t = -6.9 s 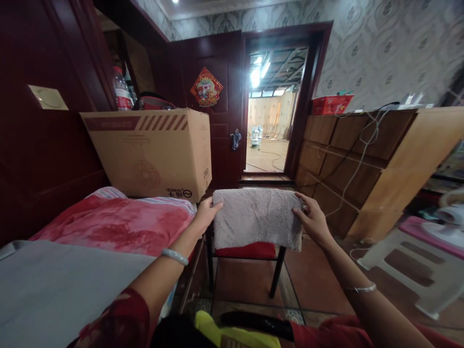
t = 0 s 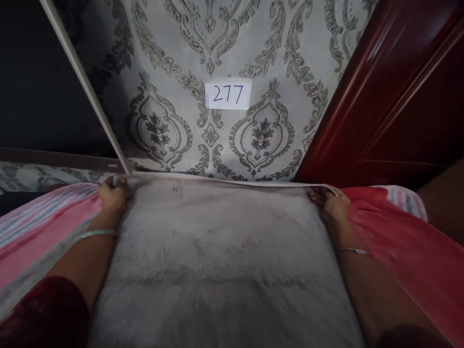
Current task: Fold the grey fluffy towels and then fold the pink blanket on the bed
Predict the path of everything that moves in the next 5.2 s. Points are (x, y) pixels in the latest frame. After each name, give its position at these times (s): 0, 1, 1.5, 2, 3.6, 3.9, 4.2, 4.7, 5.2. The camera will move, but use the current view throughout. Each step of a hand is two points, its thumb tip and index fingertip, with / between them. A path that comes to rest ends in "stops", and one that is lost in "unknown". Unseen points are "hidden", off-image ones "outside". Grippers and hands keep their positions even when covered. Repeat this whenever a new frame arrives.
large grey fluffy towel: (221, 266) (223, 266) (230, 269) (227, 270) (234, 332) (239, 308) (246, 295) (240, 337) (223, 336)
right hand: (318, 186)/(320, 186) (261, 209)/(258, 197) (294, 201)/(293, 198) (300, 199)/(299, 197) (402, 292)/(390, 283) unknown

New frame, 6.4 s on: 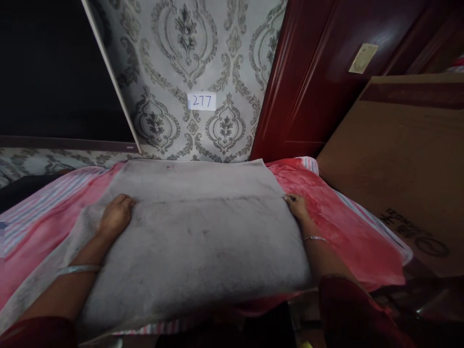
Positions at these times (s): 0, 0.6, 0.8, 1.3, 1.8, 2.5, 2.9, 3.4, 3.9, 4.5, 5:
large grey fluffy towel: (199, 232) (194, 232) (198, 232) (197, 231) (189, 226) (191, 225) (202, 231) (209, 234) (192, 229) (195, 228) (195, 236)
left hand: (133, 204)/(134, 209) (139, 211)/(138, 211) (141, 212)/(138, 215) (132, 207)/(130, 211) (132, 205)/(129, 209) (135, 206)/(132, 211) (132, 209)/(133, 213) (122, 213)/(124, 213) (119, 206)/(118, 208) (119, 206)/(118, 209) (118, 217)/(120, 214)
right hand: (283, 195)/(281, 197) (246, 202)/(243, 200) (247, 201)/(245, 203) (251, 197)/(249, 199) (251, 201)/(251, 195) (263, 200)/(260, 200) (265, 200)/(263, 201) (264, 203)/(263, 201) (262, 202)/(259, 199) (264, 199)/(262, 198) (262, 201)/(257, 201)

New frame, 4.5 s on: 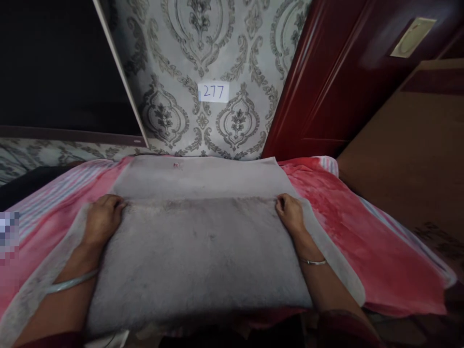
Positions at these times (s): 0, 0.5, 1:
large grey fluffy towel: (202, 230) (202, 238) (200, 244)
left hand: (124, 203)/(124, 206) (123, 213)/(125, 210) (97, 206)/(104, 207)

